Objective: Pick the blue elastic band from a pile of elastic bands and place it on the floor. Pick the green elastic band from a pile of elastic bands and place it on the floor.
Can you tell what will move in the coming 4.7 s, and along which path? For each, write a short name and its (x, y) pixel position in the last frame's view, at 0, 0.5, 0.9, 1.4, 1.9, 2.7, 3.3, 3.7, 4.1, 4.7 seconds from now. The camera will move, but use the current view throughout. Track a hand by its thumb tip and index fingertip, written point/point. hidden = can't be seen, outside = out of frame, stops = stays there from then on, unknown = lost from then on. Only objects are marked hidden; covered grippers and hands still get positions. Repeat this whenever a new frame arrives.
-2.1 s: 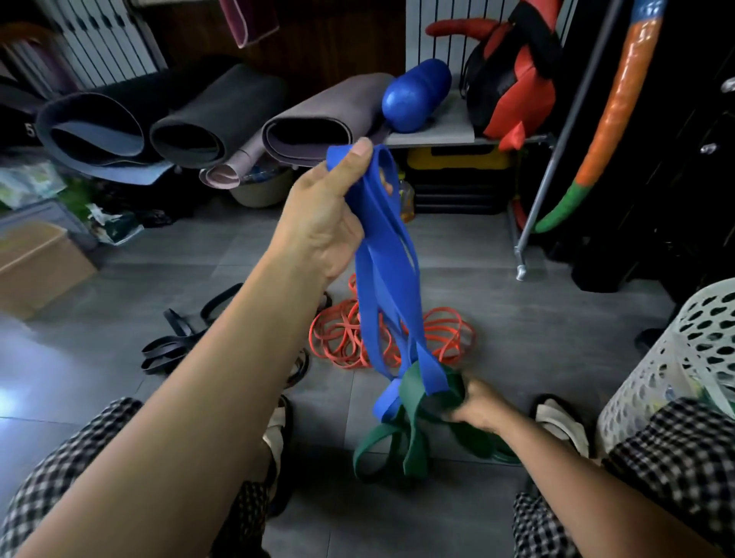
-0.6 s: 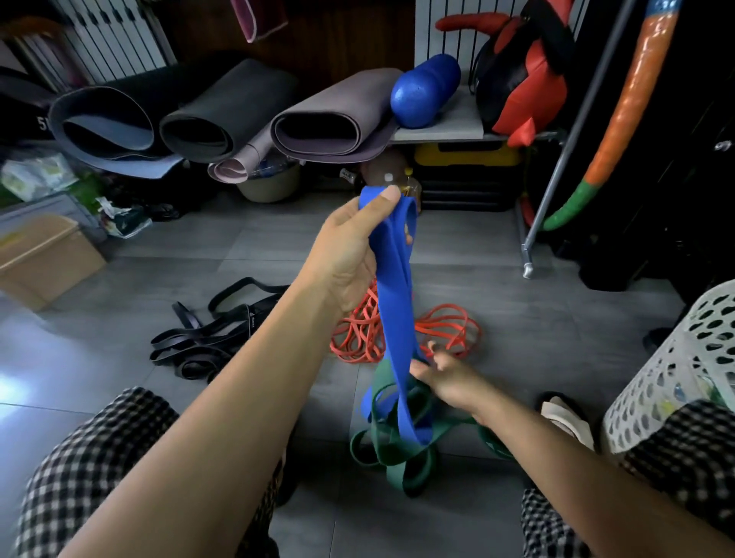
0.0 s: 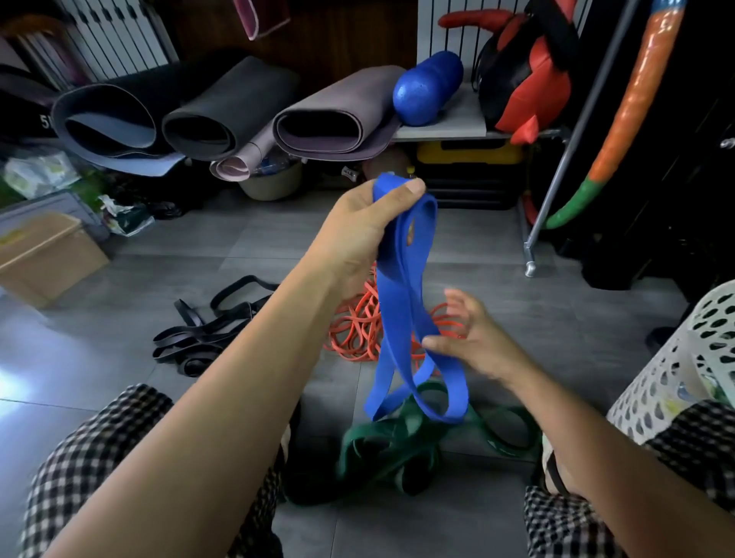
blue elastic band: (402, 299) (432, 293) (404, 268) (450, 360) (506, 309) (522, 320) stops
green elastic band: (402, 446) (402, 446) (402, 446) (402, 446) (402, 446) (415, 430) (405, 444) (399, 438) (409, 408) (351, 434)
left hand: (417, 187)/(417, 202) (453, 146)/(456, 172) (314, 157)/(322, 173) (423, 336)/(433, 327) (430, 352)/(430, 335) (372, 450)/(359, 457) (395, 453)/(364, 439) (400, 428)/(393, 425) (427, 412)/(405, 391) (363, 429)/(357, 435)
right hand: (419, 349)/(432, 297) (392, 365)/(404, 309) (453, 301)/(458, 309) (425, 312)/(422, 309) (489, 264)/(499, 251) (469, 362)/(487, 366) (441, 427)/(476, 409) (405, 436)/(402, 441) (420, 415)/(411, 424) (384, 429)/(380, 439)

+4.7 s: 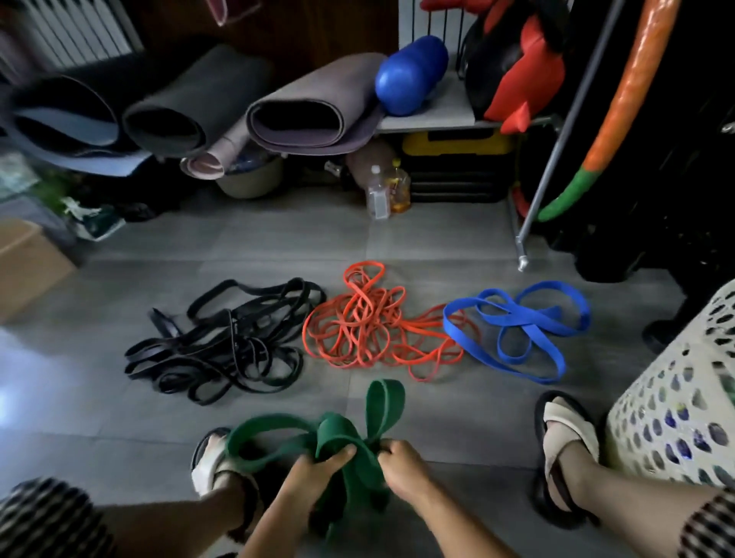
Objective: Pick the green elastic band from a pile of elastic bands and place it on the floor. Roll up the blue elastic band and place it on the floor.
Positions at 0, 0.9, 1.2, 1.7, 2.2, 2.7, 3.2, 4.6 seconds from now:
blue elastic band: (523, 320) (523, 320) (523, 320) (515, 317) (518, 311) (507, 299) (421, 344) (389, 299)
green elastic band: (342, 451) (375, 441) stops
left hand: (354, 453)/(347, 459) (329, 435)/(322, 430) (334, 402)/(326, 398) (367, 395)/(355, 397) (366, 383)/(360, 373) (354, 368)/(343, 349) (386, 323)/(387, 295) (350, 274)/(360, 280)
right hand: (377, 451)/(373, 463) (405, 477)/(402, 480) (419, 424)/(418, 426) (445, 340)/(453, 322) (476, 315)/(493, 323) (489, 251)/(511, 262) (392, 306)/(386, 297) (345, 298)/(350, 266)

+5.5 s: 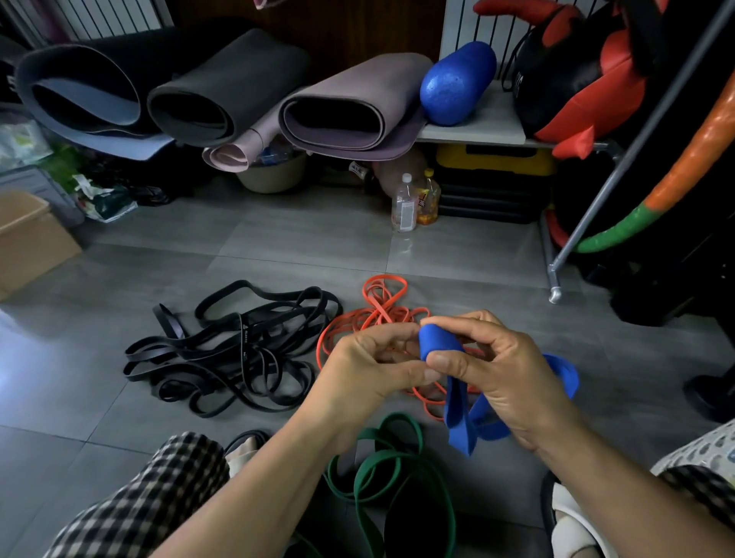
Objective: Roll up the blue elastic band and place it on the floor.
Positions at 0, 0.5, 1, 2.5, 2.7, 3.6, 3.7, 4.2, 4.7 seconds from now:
blue elastic band: (448, 354) (440, 346) (424, 350) (429, 347) (434, 342) (435, 344) (439, 342) (447, 361) (452, 324)
left hand: (441, 376)/(446, 340) (436, 354)/(425, 316) (378, 316)/(374, 320) (410, 337)/(404, 331) (425, 324)/(435, 331) (437, 344)/(443, 341) (421, 337)/(431, 327) (437, 384)/(443, 338) (449, 355)/(437, 312)
right hand: (429, 366)/(416, 322) (429, 364)/(420, 326) (418, 377)/(425, 346) (403, 369)/(411, 311) (415, 360)/(417, 302) (429, 366)/(426, 312) (434, 361)/(430, 309) (432, 375)/(427, 345) (438, 361)/(442, 306)

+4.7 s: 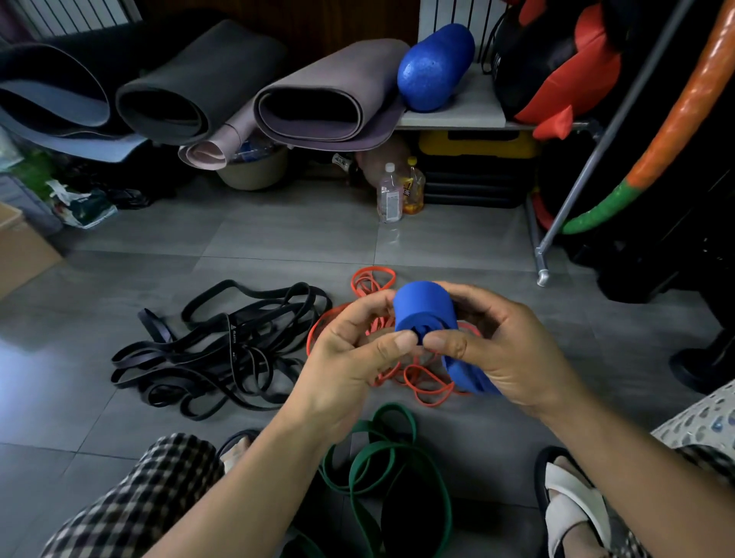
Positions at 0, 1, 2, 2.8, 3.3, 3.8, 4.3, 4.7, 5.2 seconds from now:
blue elastic band: (425, 313) (427, 323) (408, 302) (414, 324) (416, 293) (422, 307) (411, 308) (417, 319) (412, 304)
left hand: (422, 345)/(412, 301) (419, 352)/(400, 305) (401, 329)/(392, 289) (412, 344)/(408, 297) (409, 307)/(404, 281) (416, 325)/(412, 291) (406, 323)/(396, 285) (400, 334)/(400, 294) (394, 319)/(393, 281)
right hand: (411, 351)/(414, 295) (436, 352)/(428, 294) (437, 327)/(417, 283) (403, 350)/(399, 301) (417, 313)/(418, 272) (416, 315)/(416, 291) (418, 338)/(421, 281) (446, 325)/(423, 267) (437, 327)/(422, 279)

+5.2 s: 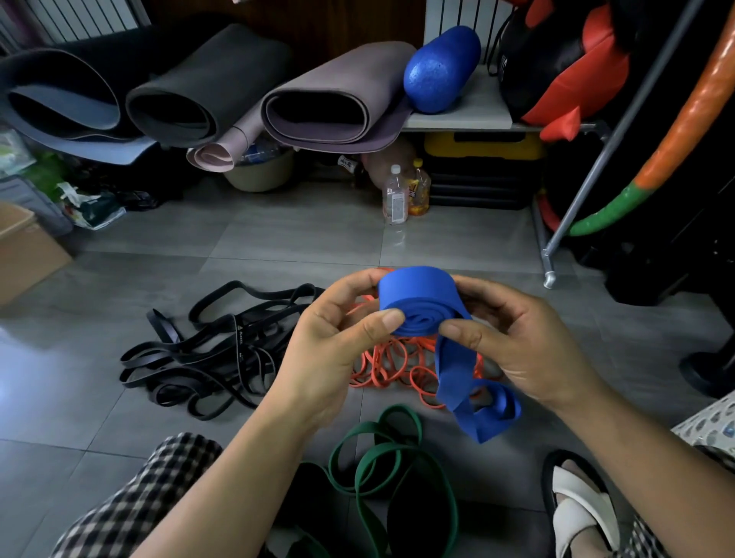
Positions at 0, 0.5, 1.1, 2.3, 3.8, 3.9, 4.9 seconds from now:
blue elastic band: (421, 305) (421, 333) (425, 305) (419, 305) (415, 324) (407, 316) (427, 336)
left hand: (403, 320)/(402, 282) (414, 348)/(415, 303) (415, 324)/(412, 277) (399, 319)/(394, 278) (406, 329)/(406, 290) (395, 320)/(393, 280) (414, 343)/(422, 294)
right hand: (448, 328)/(432, 281) (424, 346)/(412, 298) (459, 325)/(442, 273) (434, 337)/(429, 284) (435, 357)/(429, 297) (440, 349)/(438, 298) (432, 348)/(420, 306)

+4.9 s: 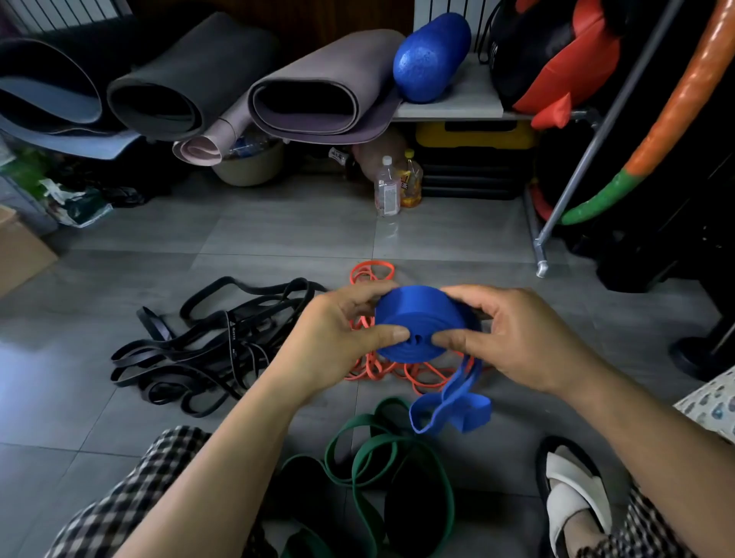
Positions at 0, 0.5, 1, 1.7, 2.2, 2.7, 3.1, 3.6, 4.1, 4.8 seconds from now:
blue elastic band: (418, 326) (424, 286) (422, 295) (423, 305) (423, 288) (413, 285) (412, 287) (418, 305) (403, 289) (400, 288)
left hand: (405, 333)/(412, 283) (403, 291)/(404, 268) (410, 304)/(397, 256) (404, 316)/(406, 269) (411, 307)/(403, 271) (387, 289)/(379, 254) (393, 295)/(392, 280) (402, 309)/(401, 274) (385, 293)/(392, 278) (379, 289)/(388, 276)
right hand: (423, 338)/(411, 295) (439, 294)/(432, 262) (443, 314)/(435, 269) (427, 318)/(421, 271) (443, 299)/(435, 265) (450, 295)/(437, 251) (443, 279)/(420, 265) (440, 297)/(429, 257) (428, 297)/(419, 270) (429, 279)/(410, 275)

